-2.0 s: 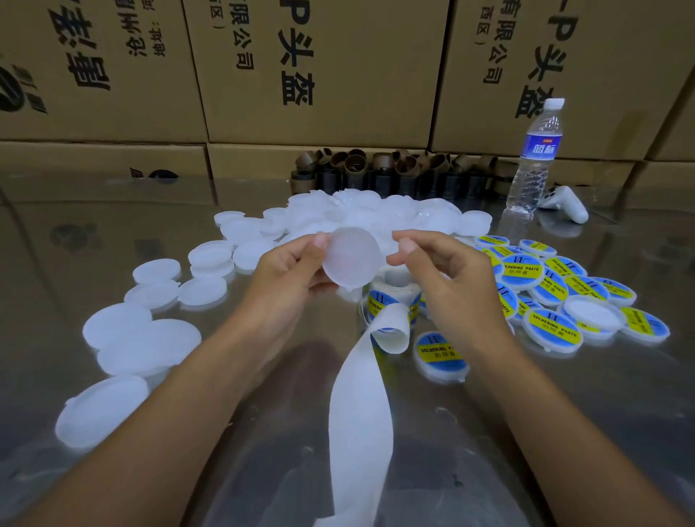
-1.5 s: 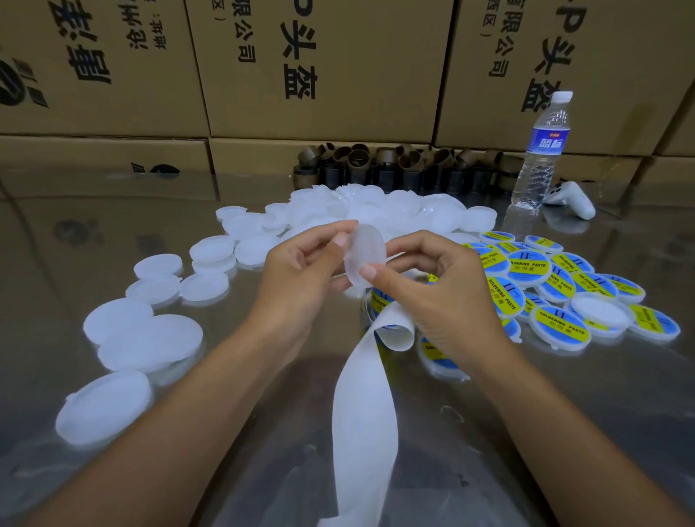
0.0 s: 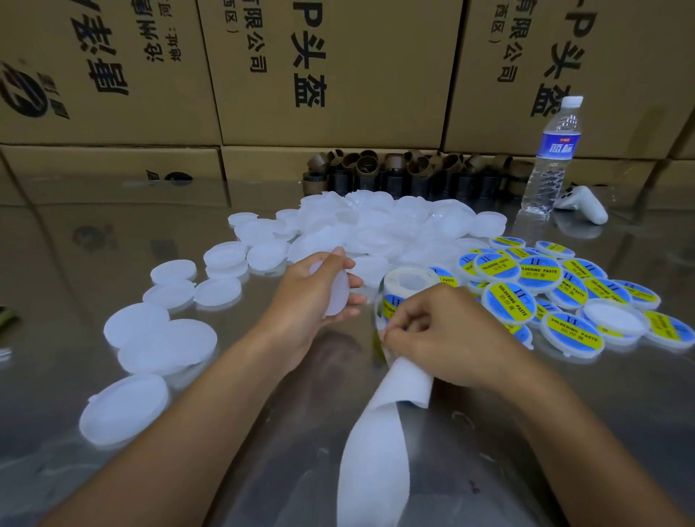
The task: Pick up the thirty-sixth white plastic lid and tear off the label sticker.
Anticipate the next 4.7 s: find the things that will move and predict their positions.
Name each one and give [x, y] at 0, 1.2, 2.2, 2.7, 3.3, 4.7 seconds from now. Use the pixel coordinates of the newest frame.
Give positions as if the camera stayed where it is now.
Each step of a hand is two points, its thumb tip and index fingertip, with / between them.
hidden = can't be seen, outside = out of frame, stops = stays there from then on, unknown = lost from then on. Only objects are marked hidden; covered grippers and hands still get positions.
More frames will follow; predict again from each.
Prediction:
white plastic lid: [331, 288] [336, 287] [341, 294] [344, 298] [336, 298] [362, 287]
roll of label stickers with backing strip: [407, 296] [408, 304] [410, 308] [411, 301] [409, 306] [402, 313]
round blue and yellow sticker: hidden [383, 275] [382, 283] [382, 292] [380, 306] [381, 288]
left hand: [342, 246]/[354, 266] [377, 264]/[375, 274] [371, 273]/[387, 267] [364, 253]/[393, 266] [361, 272]/[374, 278] [352, 235]/[410, 268]
right hand: [382, 332]/[388, 344] [403, 252]/[410, 262] [382, 272]/[383, 250] [383, 281]/[384, 269] [379, 264]/[383, 304] [382, 271]/[362, 262]

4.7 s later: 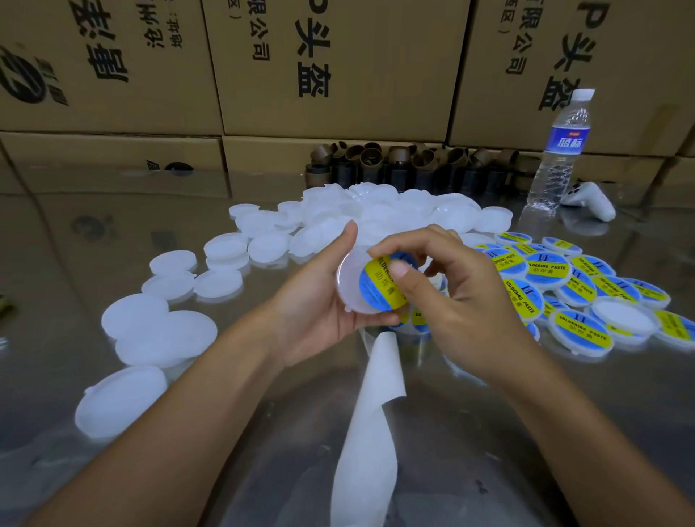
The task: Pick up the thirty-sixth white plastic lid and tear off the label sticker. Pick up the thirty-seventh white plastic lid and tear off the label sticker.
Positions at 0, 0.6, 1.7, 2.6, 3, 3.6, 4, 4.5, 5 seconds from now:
white plastic lid: [367, 280] [375, 291] [383, 285] [376, 265] [370, 261] [371, 258] [432, 228] [492, 256] [473, 262]
round blue and yellow sticker: [388, 281] [379, 292] [384, 283] [376, 264] [370, 261] [371, 258] [432, 228] [492, 255] [473, 261]
left hand: [357, 226]/[417, 261] [364, 226]/[425, 268] [398, 306]/[425, 287] [402, 258]/[419, 274] [387, 243]/[394, 255] [374, 227]/[378, 261] [328, 224]/[339, 234] [273, 285]/[253, 271] [264, 287]/[264, 274]
right hand: [389, 264]/[369, 254] [377, 275]/[353, 267] [380, 271]/[370, 239] [397, 242]/[387, 263] [379, 262]/[386, 268] [391, 254]/[386, 261] [459, 226]/[444, 227] [507, 251]/[500, 250] [509, 249]/[501, 243]

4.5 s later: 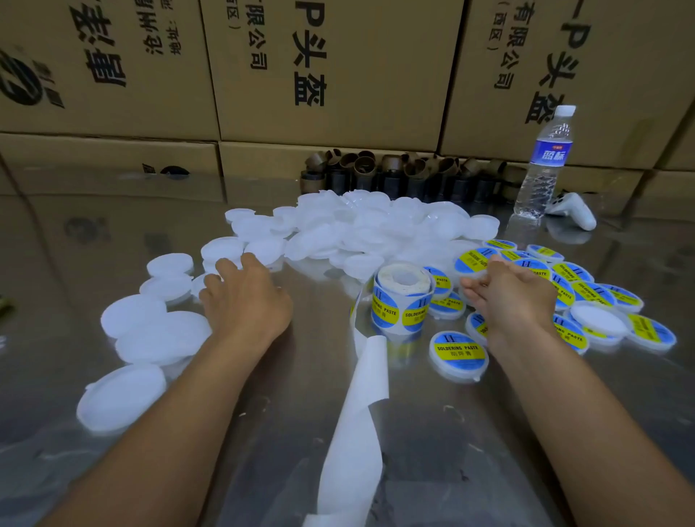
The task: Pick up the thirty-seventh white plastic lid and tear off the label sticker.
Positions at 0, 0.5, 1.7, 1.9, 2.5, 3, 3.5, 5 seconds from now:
white plastic lid: [478, 262] [461, 267] [461, 267] [461, 267] [461, 267] hidden hidden hidden
white plastic lid: [206, 286] hidden [363, 267] [356, 268] [313, 256] [315, 263] [335, 293] [342, 298]
round blue and yellow sticker: [478, 261] [461, 266] [461, 266] [461, 266] [461, 266] hidden hidden hidden
round blue and yellow sticker: hidden hidden hidden hidden hidden [362, 280] [376, 263] [375, 284]
left hand: [269, 287]/[250, 274] [260, 290]/[260, 277] [337, 229]/[366, 239] [361, 236]/[389, 237] [321, 225]/[334, 215] [324, 233]/[332, 227] [370, 264]/[370, 281] [375, 295]/[383, 278]
right hand: [492, 257]/[485, 256] [494, 255]/[486, 250] [375, 266]/[378, 249] [366, 268]/[374, 254] [338, 294]/[358, 280] [375, 294]/[362, 265] [384, 279]/[389, 262] [393, 272]/[387, 264]

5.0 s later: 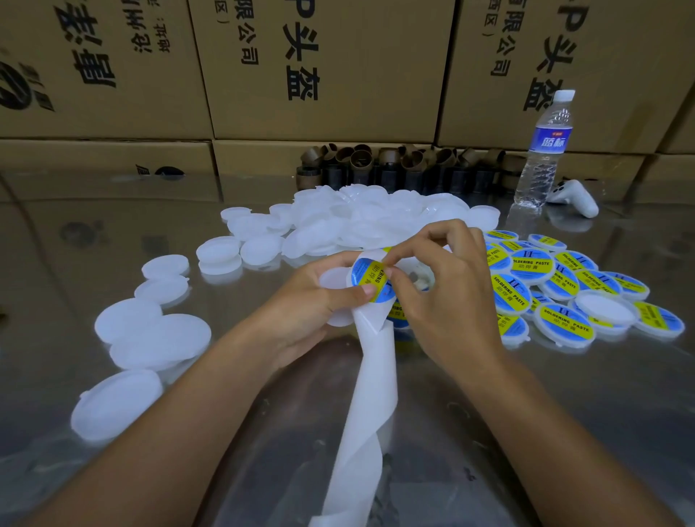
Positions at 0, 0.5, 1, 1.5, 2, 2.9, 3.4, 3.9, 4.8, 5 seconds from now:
white plastic lid: [339, 296] [334, 295] [332, 287] [314, 263] [352, 284] [362, 286] [364, 287] [368, 281] [364, 263] [364, 256]
roll of label stickers with backing strip: [405, 293] [403, 295] [403, 297] [393, 309] stops
round blue and yellow sticker: [374, 280] [367, 293] [396, 211] [395, 233] [372, 282] [364, 286] [365, 287] [369, 281] [364, 263] [364, 256]
left hand: [374, 292]/[382, 273] [357, 261]/[378, 266] [339, 240]/[358, 259] [302, 218]/[336, 236] [351, 245]/[395, 252] [351, 232]/[401, 259] [350, 237]/[403, 257] [364, 235]/[412, 257] [374, 250]/[384, 227] [371, 246]/[377, 215]
right hand: [391, 268]/[386, 259] [380, 291]/[380, 285] [411, 252]/[413, 224] [402, 245]/[405, 212] [373, 262]/[351, 252] [368, 263]/[341, 247] [369, 267]/[345, 249] [368, 265]/[387, 220] [370, 250]/[367, 248] [359, 266]/[361, 245]

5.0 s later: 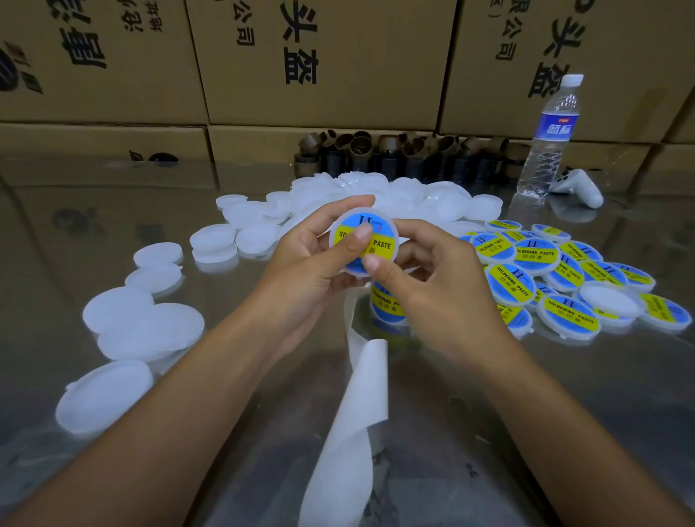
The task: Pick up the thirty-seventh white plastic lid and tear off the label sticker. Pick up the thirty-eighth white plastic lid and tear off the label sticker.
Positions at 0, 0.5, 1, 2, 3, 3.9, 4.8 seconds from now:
white plastic lid: [364, 242] [380, 243] [358, 247] [518, 233] [525, 243] [538, 247] [538, 247]
white plastic lid: [212, 237] [212, 237] [212, 237] [212, 237] [210, 241] [323, 233] [354, 241]
round blue and yellow sticker: [364, 242] [380, 243] [358, 247] [518, 232] [525, 243] [538, 246] [538, 246]
left hand: [371, 232]/[378, 199] [376, 238]/[383, 215] [355, 220]/[355, 231] [277, 229]/[278, 215] [241, 265]/[224, 250] [306, 204]/[330, 231] [381, 211]/[390, 216]
right hand: [359, 254]/[361, 231] [394, 230]/[373, 220] [355, 264]/[364, 217] [523, 233]/[538, 212] [503, 232]/[504, 212] [449, 224]/[448, 203] [379, 242]/[381, 249]

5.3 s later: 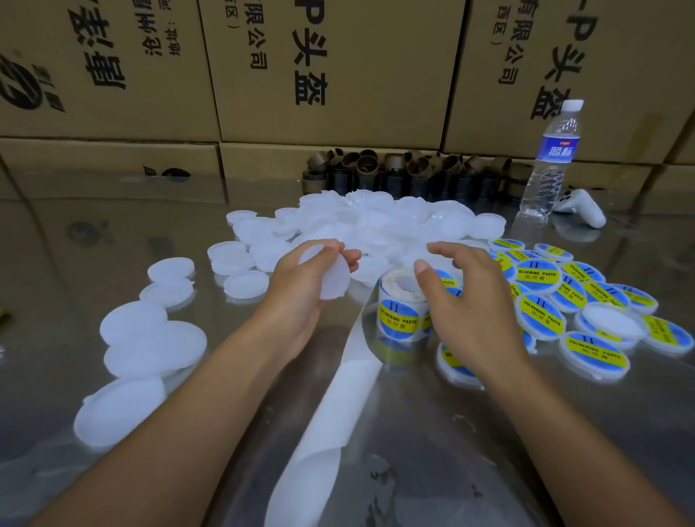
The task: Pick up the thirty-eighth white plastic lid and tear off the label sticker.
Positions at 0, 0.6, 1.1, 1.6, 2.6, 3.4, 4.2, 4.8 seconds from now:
white plastic lid: [325, 272] [327, 279] [344, 280] [345, 293] [349, 301] [346, 306] [354, 265] [374, 290]
round blue and yellow sticker: hidden hidden [378, 268] [388, 281] [387, 292] [416, 243] [432, 229] [397, 286]
left hand: [334, 245]/[343, 246] [338, 258]/[357, 255] [376, 245]/[389, 271] [387, 270]/[391, 281] [380, 254]/[403, 270] [375, 268]/[383, 284] [344, 218]/[393, 242] [368, 228]/[429, 273]
right hand: [419, 261]/[423, 244] [422, 266]/[415, 249] [427, 254]/[422, 247] [421, 243]/[424, 262] [401, 277]/[390, 266] [448, 244]/[434, 265] [439, 242]/[435, 200] [395, 264]/[378, 255]

